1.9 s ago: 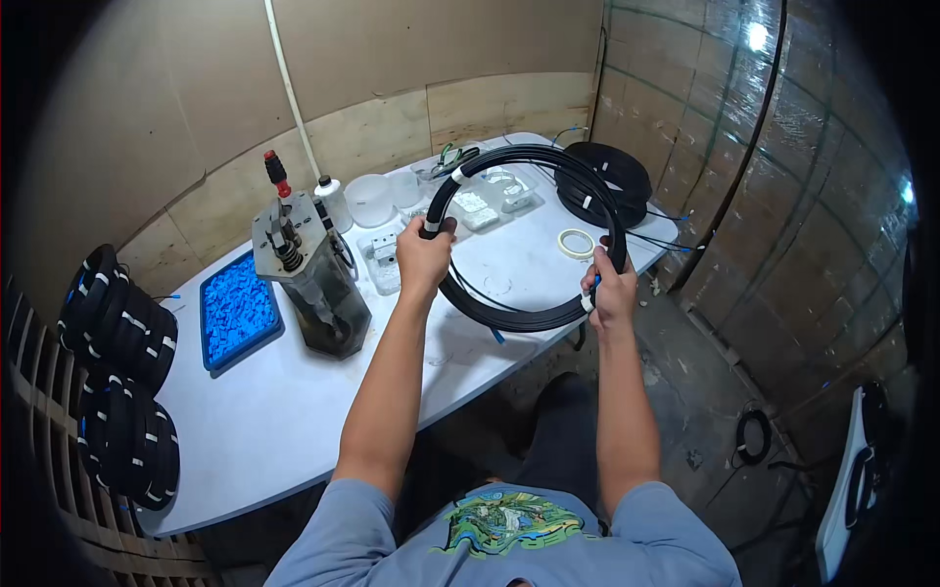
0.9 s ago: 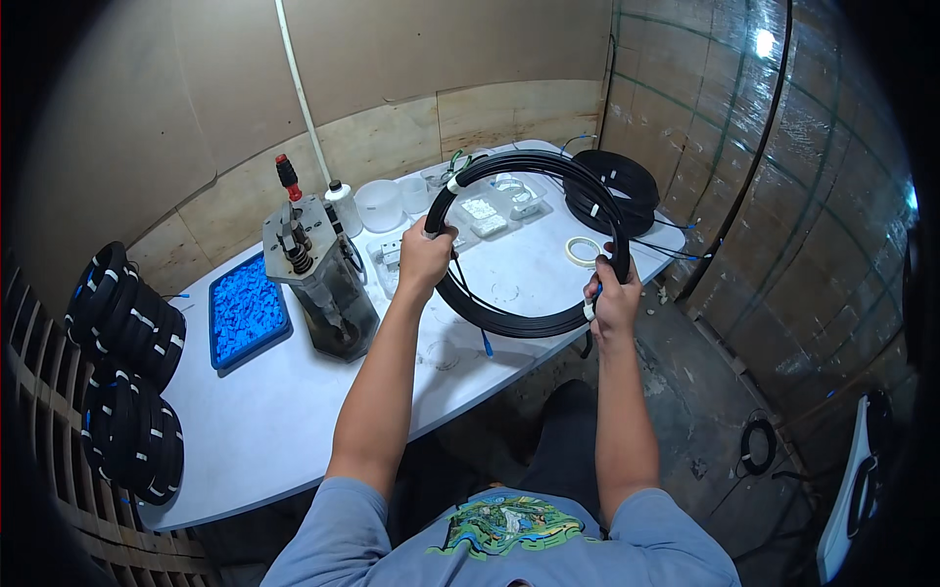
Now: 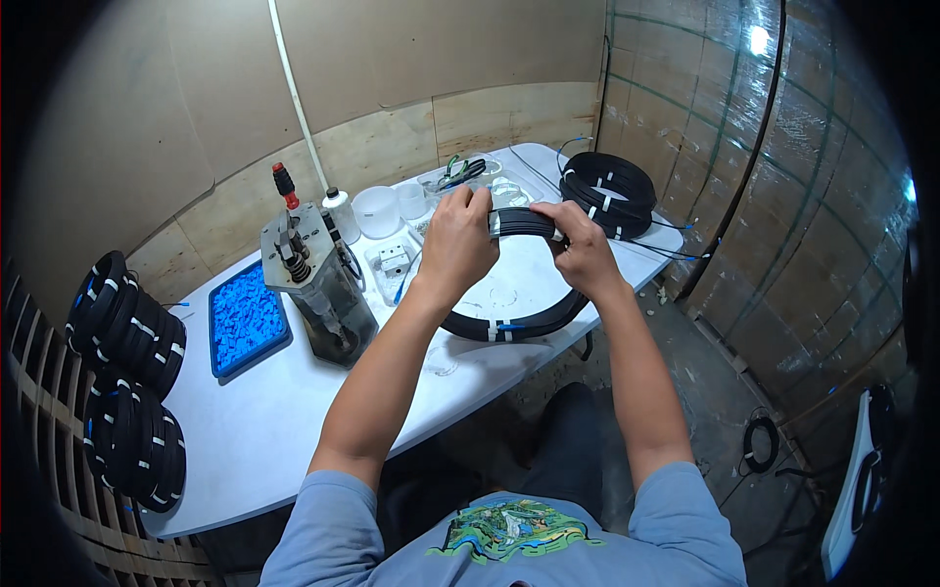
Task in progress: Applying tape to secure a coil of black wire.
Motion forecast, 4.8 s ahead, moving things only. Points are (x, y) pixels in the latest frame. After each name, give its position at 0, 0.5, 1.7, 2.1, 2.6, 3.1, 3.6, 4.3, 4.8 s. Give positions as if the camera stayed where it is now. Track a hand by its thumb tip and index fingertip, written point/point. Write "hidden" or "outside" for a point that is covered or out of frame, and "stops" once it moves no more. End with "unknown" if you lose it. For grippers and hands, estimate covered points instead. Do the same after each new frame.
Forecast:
coil of black wire: (510, 274) (508, 272) (495, 277) (499, 276) (481, 280) (477, 280) (474, 277) stops
left hand: (481, 229)/(482, 211) (465, 234)/(467, 216) (502, 225)/(499, 215) (482, 246)/(469, 233) (470, 235)/(461, 225) (453, 241)/(454, 224) (466, 234)/(455, 227) (457, 234)/(453, 226) (449, 233)/(445, 227)
right hand: (553, 238)/(536, 205) (559, 238)/(541, 203) (543, 226)/(534, 199) (539, 229)/(533, 209) (517, 233)/(522, 211) (520, 230)/(514, 207) (507, 230)/(510, 216) (515, 235)/(490, 206) (570, 218)/(565, 206)

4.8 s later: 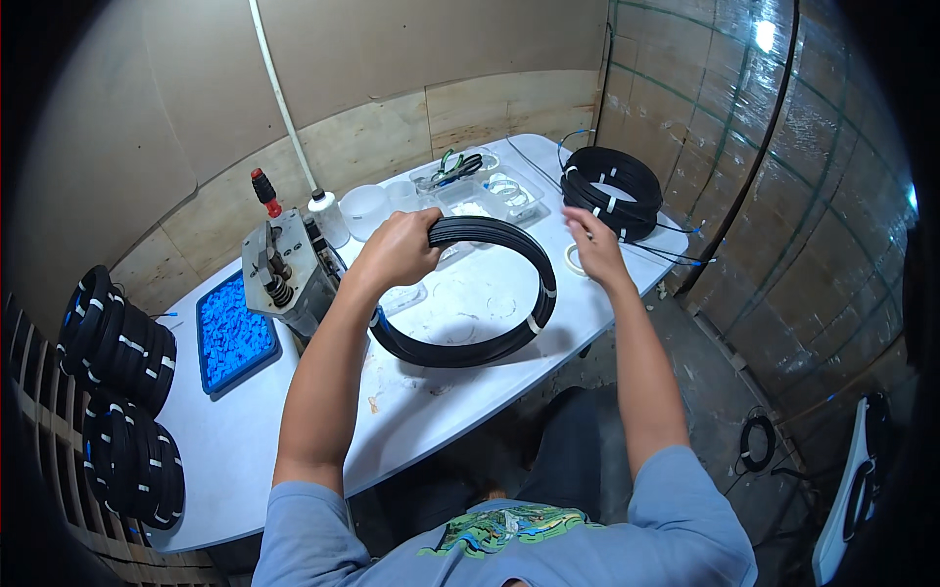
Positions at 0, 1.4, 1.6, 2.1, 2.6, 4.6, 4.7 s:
roll of white tape: (576, 258) (477, 192) (471, 199) (537, 184) (503, 205) (458, 282) (457, 280)
left hand: (439, 246)/(435, 239) (464, 219)/(449, 219) (460, 220)/(446, 223) (466, 242)/(438, 231) (441, 254)/(444, 233) (450, 262)/(447, 237) (444, 261)/(445, 237)
right hand: (569, 225)/(564, 210) (483, 218)/(480, 207) (481, 225)/(479, 212) (530, 157)/(532, 140) (490, 166)/(492, 173) (460, 300)/(465, 278) (463, 299)/(467, 280)

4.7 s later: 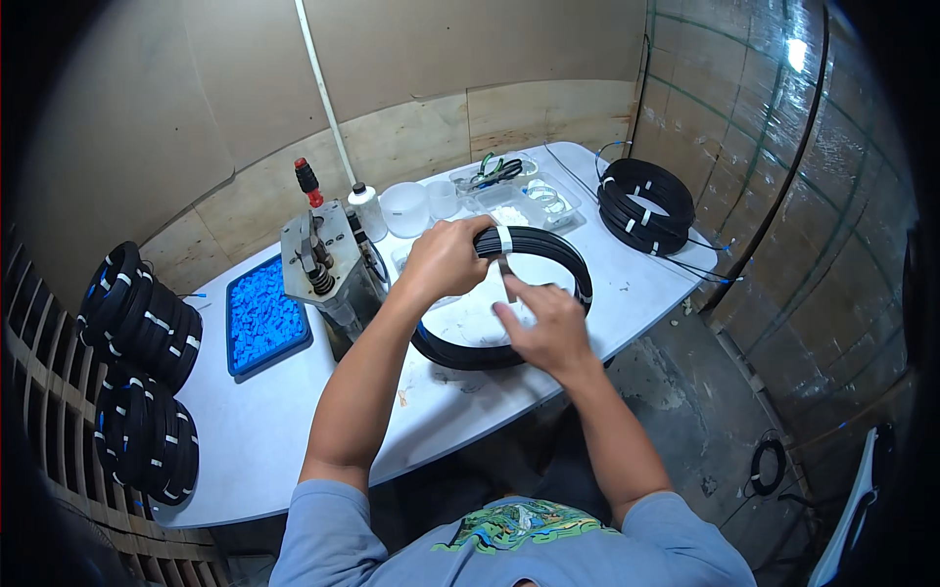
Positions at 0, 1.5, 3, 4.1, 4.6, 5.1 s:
coil of black wire: (498, 296) (496, 296) (496, 296) (487, 293) (507, 313) (516, 313)
roll of white tape: (507, 279) (515, 293) (475, 304) (579, 212) (589, 260) (583, 272)
left hand: (493, 260)/(495, 237) (473, 256)/(485, 232) (486, 253)/(485, 234) (468, 250)/(463, 235) (470, 279)/(479, 259) (479, 278)/(487, 259)
right hand: (509, 298)/(514, 280) (516, 349)/(525, 314) (490, 289)/(489, 287) (566, 253)/(577, 217) (581, 277)/(577, 274) (582, 292)/(575, 286)

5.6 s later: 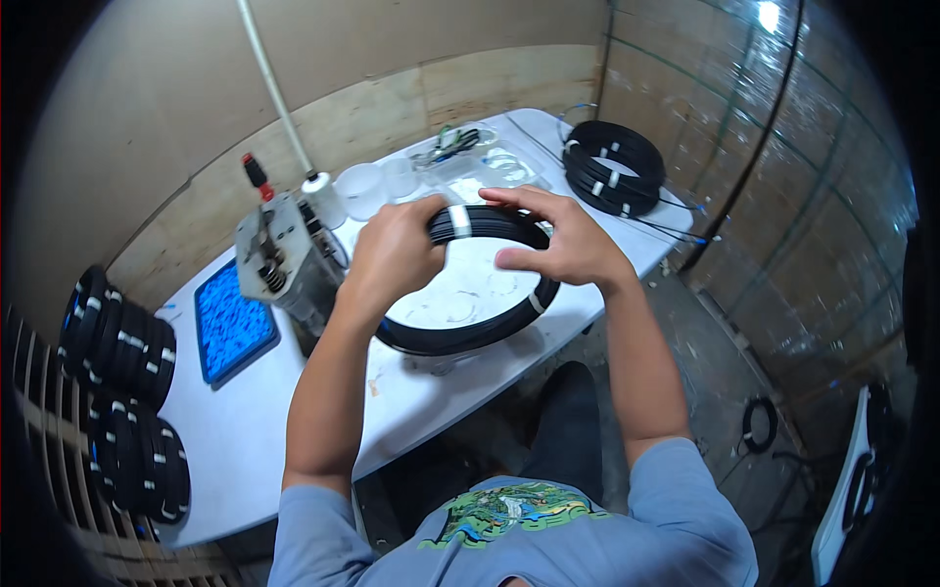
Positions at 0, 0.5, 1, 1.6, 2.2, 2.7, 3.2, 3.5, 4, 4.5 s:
coil of black wire: (463, 280) (471, 258) (447, 260) (447, 258) (447, 259) (447, 261) (453, 259) (445, 263) (444, 263) (454, 266)
roll of white tape: (544, 243) (539, 247) hidden hidden hidden hidden hidden hidden (556, 243) (492, 151)
left hand: (428, 244)/(442, 216) (421, 262)/(390, 211) (412, 228)/(400, 214) (399, 236)/(383, 240) (426, 238)/(414, 221) (426, 228)/(410, 216) (443, 224)/(425, 214) (437, 222)/(422, 210) (455, 235)/(423, 208) (501, 254)/(461, 166)
right hand: (499, 249)/(485, 196) (515, 224)/(519, 213) (501, 229)/(501, 214) (502, 227)/(507, 221) (486, 217)/(477, 196) (479, 219)/(476, 197) (497, 221)/(481, 197) (481, 219)/(472, 194) (557, 255)/(556, 248) (499, 178)/(497, 163)

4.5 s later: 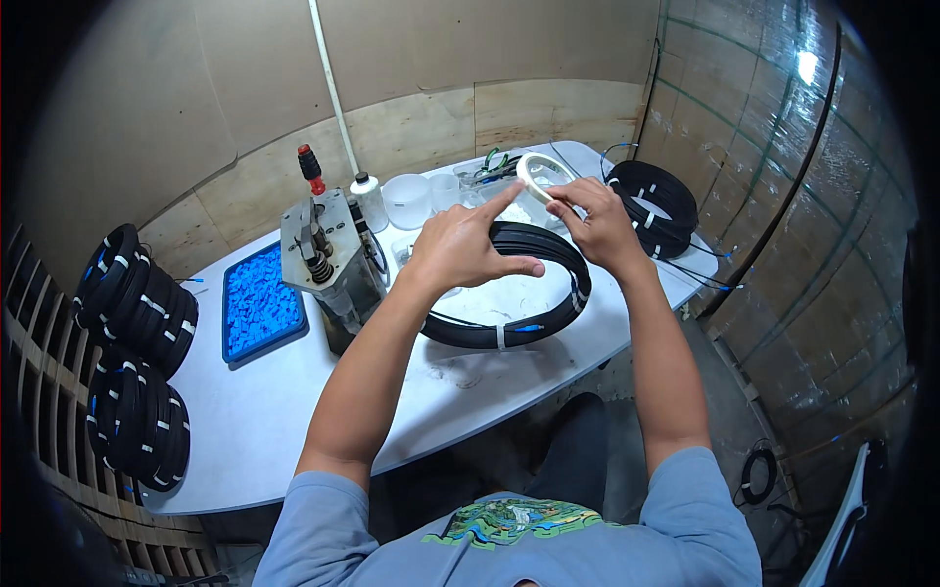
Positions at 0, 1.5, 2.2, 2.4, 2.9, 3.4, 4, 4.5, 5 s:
roll of white tape: (548, 181) (539, 218) (538, 251) (509, 280) (504, 285) (525, 290) (500, 287) (488, 269) (490, 225)
left hand: (546, 279)/(516, 190) (513, 261)/(490, 207) (497, 247)/(499, 216) (486, 242)/(486, 212) (481, 242)/(477, 213) (485, 244)/(478, 216) (495, 254)/(490, 223) (479, 244)/(472, 217) (483, 248)/(482, 220)
right hand: (551, 207)/(550, 193) (513, 202)/(515, 196) (522, 206)/(527, 203) (507, 243)/(517, 222) (487, 267)/(511, 247) (501, 269)/(514, 253) (501, 252)/(495, 252) (537, 231)/(545, 230) (484, 216)/(473, 215)

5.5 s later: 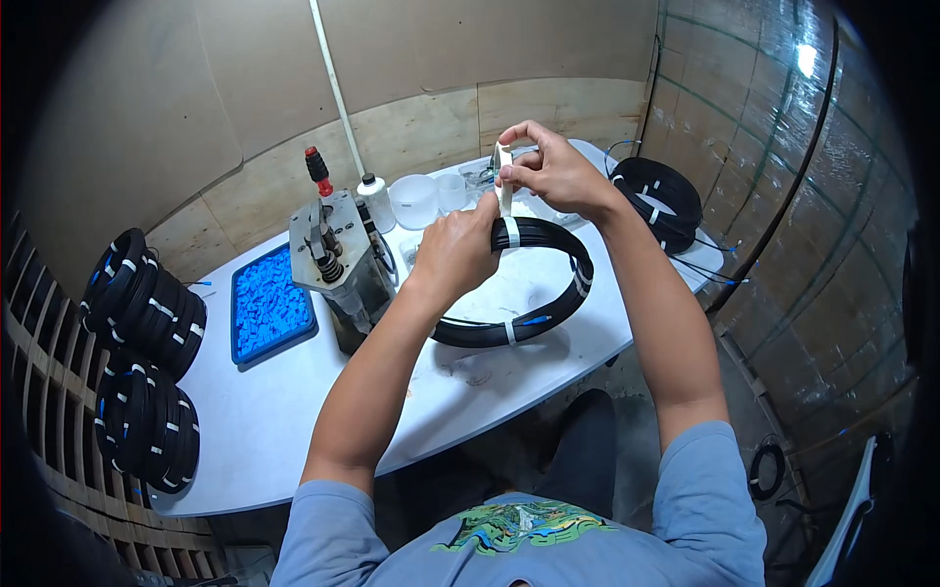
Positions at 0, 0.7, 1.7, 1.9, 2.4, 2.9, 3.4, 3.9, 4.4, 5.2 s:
roll of white tape: (502, 176) (508, 241) (546, 298) (538, 308) (534, 308) (531, 307) (544, 275) (591, 231) (605, 281) (599, 291)
left hand: (489, 238)/(488, 215) (477, 241)/(472, 212) (506, 238)/(514, 219) (501, 237)/(509, 217) (504, 241)/(511, 214) (486, 233)/(497, 207) (486, 231)/(488, 203) (488, 230)/(473, 214) (479, 230)/(465, 215) (498, 243)/(495, 222)
right hand: (501, 171)/(502, 151) (506, 297)/(527, 231) (530, 238)/(516, 245) (526, 255)/(513, 266) (521, 246)/(518, 264) (520, 296)/(526, 270) (539, 280)/(552, 242) (578, 244)/(609, 210) (584, 292)/(593, 281) (528, 243)/(526, 226)

